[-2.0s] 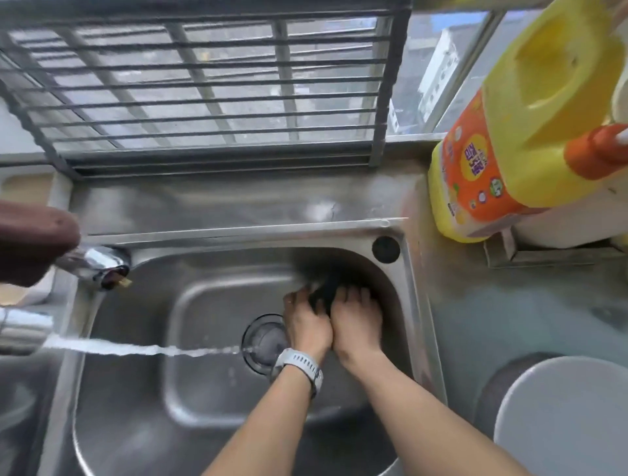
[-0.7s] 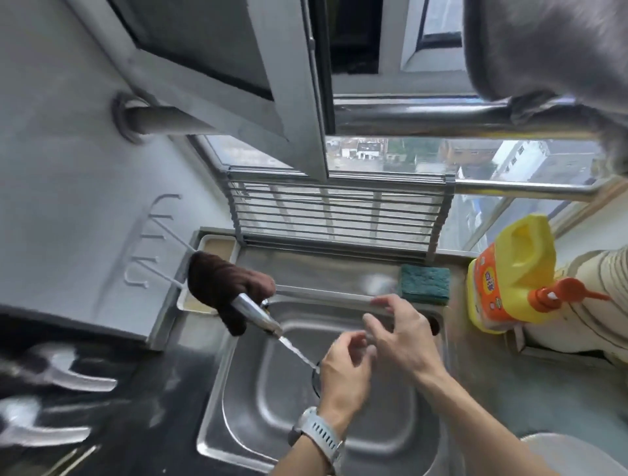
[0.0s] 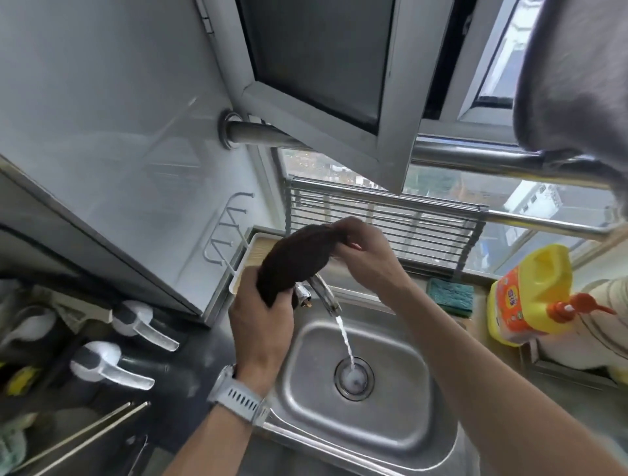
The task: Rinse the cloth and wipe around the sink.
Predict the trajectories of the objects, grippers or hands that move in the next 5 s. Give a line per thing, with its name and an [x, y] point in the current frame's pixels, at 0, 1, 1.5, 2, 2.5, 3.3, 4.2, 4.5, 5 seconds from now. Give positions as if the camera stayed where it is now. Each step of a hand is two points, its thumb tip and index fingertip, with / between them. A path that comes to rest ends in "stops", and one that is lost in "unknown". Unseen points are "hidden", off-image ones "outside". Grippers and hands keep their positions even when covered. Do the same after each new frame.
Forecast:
dark brown cloth: [297, 257] [353, 368] [343, 368] [348, 373] [354, 378] [358, 415] [248, 325] [224, 388] [290, 442]
left hand: [287, 285]/[282, 276] [346, 363]/[354, 342] [336, 354]/[335, 348] [343, 375]/[339, 375] [353, 372]/[343, 361] [333, 413]/[357, 389] [224, 337]/[233, 322] [197, 402]/[209, 388] [291, 462]/[299, 453]
right hand: [332, 249]/[324, 239] [355, 328]/[345, 346] [336, 379]/[346, 367] [351, 374]/[353, 370] [353, 383]/[360, 372] [363, 423]/[352, 412] [245, 337]/[246, 334] [215, 404]/[218, 402] outside

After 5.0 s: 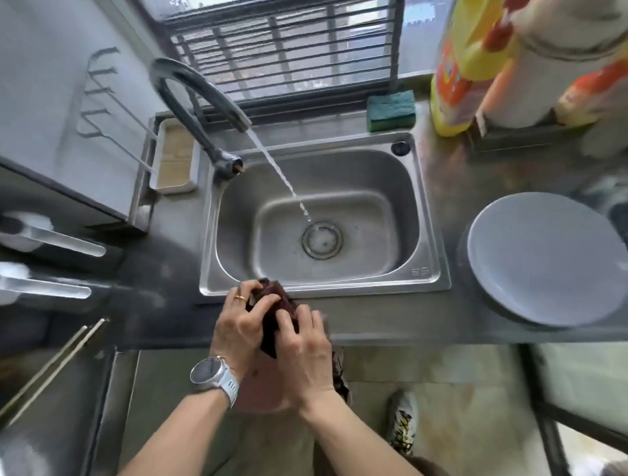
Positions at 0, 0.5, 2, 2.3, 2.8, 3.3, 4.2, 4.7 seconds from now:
dark brown cloth: [274, 309] [459, 305] [456, 165] [461, 220] [415, 215] [228, 102] [332, 126] [262, 138]
left hand: [262, 307]/[270, 298] [444, 302]/[457, 281] [448, 167]/[444, 156] [450, 255]/[452, 234] [415, 231]/[422, 205] [199, 175]/[210, 168] [219, 95]/[241, 111] [228, 162]/[229, 153]
right hand: [287, 332]/[282, 314] [458, 324]/[465, 307] [485, 182]/[488, 155] [477, 250]/[471, 230] [427, 228]/[416, 211] [236, 97]/[224, 87] [351, 126]/[340, 111] [272, 149]/[262, 142]

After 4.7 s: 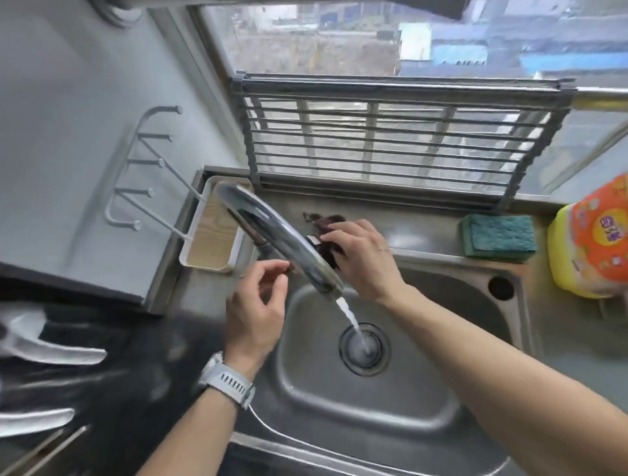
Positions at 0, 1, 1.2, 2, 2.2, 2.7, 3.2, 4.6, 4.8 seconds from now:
dark brown cloth: [327, 238] [485, 337] [393, 290] [298, 314] [311, 320] [406, 346] [366, 353] [389, 349] [389, 354]
left hand: [283, 276]/[288, 270] [463, 428]/[458, 430] [425, 407]/[424, 403] [293, 363]/[293, 350] [282, 344]/[285, 338] [325, 324]/[334, 333] [295, 270]/[306, 273] [379, 348]/[395, 359] [381, 349]/[397, 365]
right hand: [337, 254]/[326, 243] [483, 381]/[485, 378] [415, 297]/[421, 296] [307, 343]/[307, 338] [314, 361]/[315, 346] [410, 352]/[404, 345] [367, 319]/[355, 329] [391, 341]/[376, 360] [394, 343]/[380, 363]

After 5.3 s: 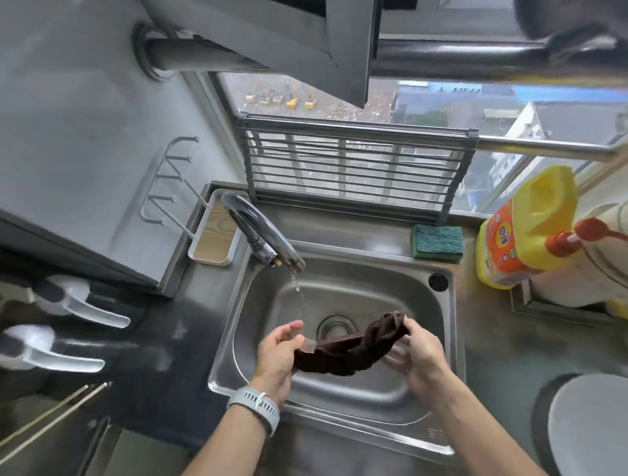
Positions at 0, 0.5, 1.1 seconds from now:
dark brown cloth: [351, 350] [358, 363] [253, 268]
left hand: [305, 344]/[306, 330] [314, 363]/[310, 362] [182, 303]/[193, 281]
right hand: [400, 319]/[382, 323] [409, 355]/[385, 328] [340, 205]/[329, 192]

